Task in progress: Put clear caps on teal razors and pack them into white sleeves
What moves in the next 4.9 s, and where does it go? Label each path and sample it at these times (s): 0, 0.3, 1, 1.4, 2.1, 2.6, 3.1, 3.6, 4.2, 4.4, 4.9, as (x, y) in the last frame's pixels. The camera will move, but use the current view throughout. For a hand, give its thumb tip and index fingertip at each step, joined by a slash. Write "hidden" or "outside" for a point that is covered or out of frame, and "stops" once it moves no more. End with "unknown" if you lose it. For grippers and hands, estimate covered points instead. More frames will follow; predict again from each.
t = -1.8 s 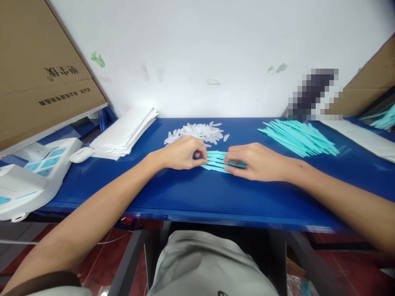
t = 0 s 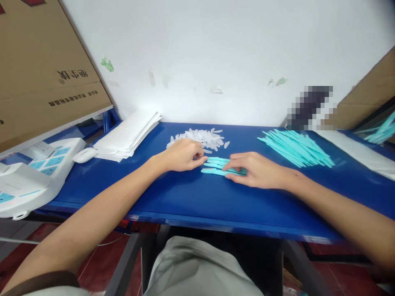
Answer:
teal razor: (219, 172) (221, 176) (233, 187) (225, 183) (230, 184) stops
teal razor: hidden hidden (221, 177) (223, 176) (229, 179) stops
teal razor: hidden hidden hidden hidden (215, 165) (217, 168) (229, 174) stops
teal razor: hidden hidden hidden hidden (215, 163) (215, 163) (223, 167) (229, 170) stops
teal razor: (219, 159) (219, 159) (219, 159) (219, 159) (219, 159) (219, 159) (219, 159) (221, 161) (222, 164) (230, 165) (230, 165)
left hand: (205, 158)/(195, 163) (211, 169)/(209, 165) (232, 233)/(228, 195) (236, 241)/(233, 192) (230, 230)/(233, 195) stops
right hand: (228, 176)/(224, 174) (226, 175)/(224, 175) (227, 167)/(227, 162) (229, 175)/(224, 175) (226, 173)/(221, 175) (225, 171)/(216, 166) unknown

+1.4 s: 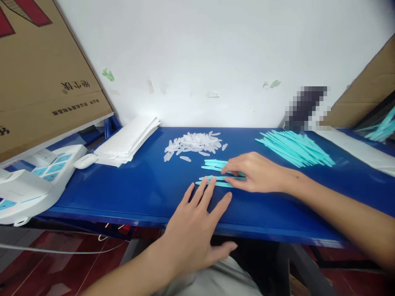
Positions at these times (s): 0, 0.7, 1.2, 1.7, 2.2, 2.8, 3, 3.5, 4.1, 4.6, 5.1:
teal razor: hidden (214, 168) (215, 171) (228, 177) stops
teal razor: hidden (214, 165) (214, 165) (221, 169) (228, 173) stops
teal razor: (217, 161) (217, 161) (217, 161) (217, 161) (219, 163) (220, 166) (228, 168) stops
teal razor: hidden hidden hidden hidden hidden hidden hidden hidden (238, 155) (226, 160) (230, 161)
teal razor: hidden hidden hidden hidden hidden hidden hidden hidden (240, 154) (222, 156) (224, 154)
left hand: (236, 245)/(231, 195) (230, 234)/(232, 198) (230, 234)/(231, 198) (230, 234)/(232, 198) (230, 235)/(232, 199) (230, 233)/(232, 199) (231, 234)/(232, 198) (231, 233)/(233, 198) (230, 233)/(232, 199) (229, 234)/(233, 199) (237, 241)/(232, 194)
right hand: (228, 178)/(223, 178) (224, 175)/(220, 178) (223, 174)/(215, 169) unknown

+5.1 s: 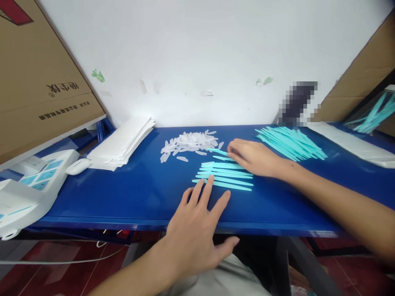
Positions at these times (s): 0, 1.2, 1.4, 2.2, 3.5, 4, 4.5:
teal razor: (220, 152) (225, 153) (225, 149) (227, 154) (233, 159) stops
left hand: (236, 238)/(229, 192) (254, 217)/(236, 174) (253, 217)/(236, 176) (250, 214)/(239, 180) (249, 213)/(240, 182) unknown
right hand: (229, 153)/(231, 156) (235, 151)/(233, 155) (233, 147)/(226, 148) (231, 157)/(230, 159) (268, 144)/(271, 147) (263, 145)/(265, 147) unknown

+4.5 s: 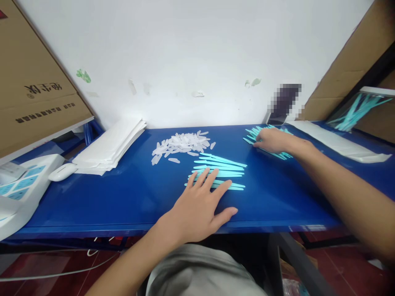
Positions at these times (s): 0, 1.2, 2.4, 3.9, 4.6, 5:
teal razor: hidden (234, 152) (218, 154) (222, 160) stops

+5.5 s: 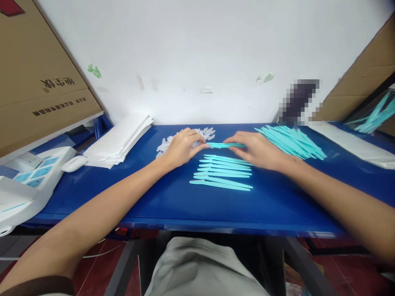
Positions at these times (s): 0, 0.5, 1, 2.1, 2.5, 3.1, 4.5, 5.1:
clear plastic cap: (206, 145) (209, 143) (209, 140) hidden hidden hidden (215, 146) (218, 144)
left hand: (210, 146)/(204, 145) (207, 142)/(206, 138) (199, 136)/(204, 134) (207, 147)/(208, 147) (207, 147)/(208, 148) (208, 147)/(209, 148) (212, 147)/(214, 144) (221, 145)/(215, 150)
right hand: (232, 148)/(223, 144) (231, 146)/(224, 144) (234, 145)/(226, 142) (233, 146)/(226, 143) (233, 146)/(225, 140) (232, 147)/(227, 144) (228, 148)/(227, 156) (230, 149)/(233, 157)

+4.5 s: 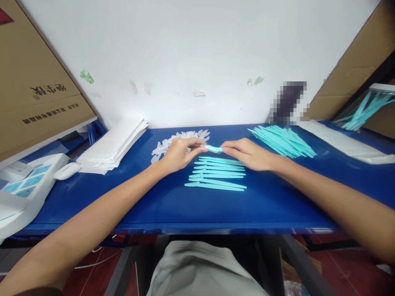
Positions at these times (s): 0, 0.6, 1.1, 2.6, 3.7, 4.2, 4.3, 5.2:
teal razor: (216, 150) (217, 146) (216, 146) (217, 147) (217, 141) (219, 142) stops
left hand: (206, 149)/(209, 147) (214, 148)/(209, 152) (209, 146)/(201, 150) (193, 154)/(201, 154) (196, 155)/(200, 155) (195, 153)/(200, 158) (194, 152)/(201, 155) (199, 155)/(199, 158)
right hand: (222, 150)/(222, 158) (223, 151)/(227, 159) (221, 149)/(219, 156) (225, 159)/(218, 159) (224, 146)/(218, 142) (223, 146)/(219, 146) (224, 146)/(218, 141) (225, 147)/(219, 150)

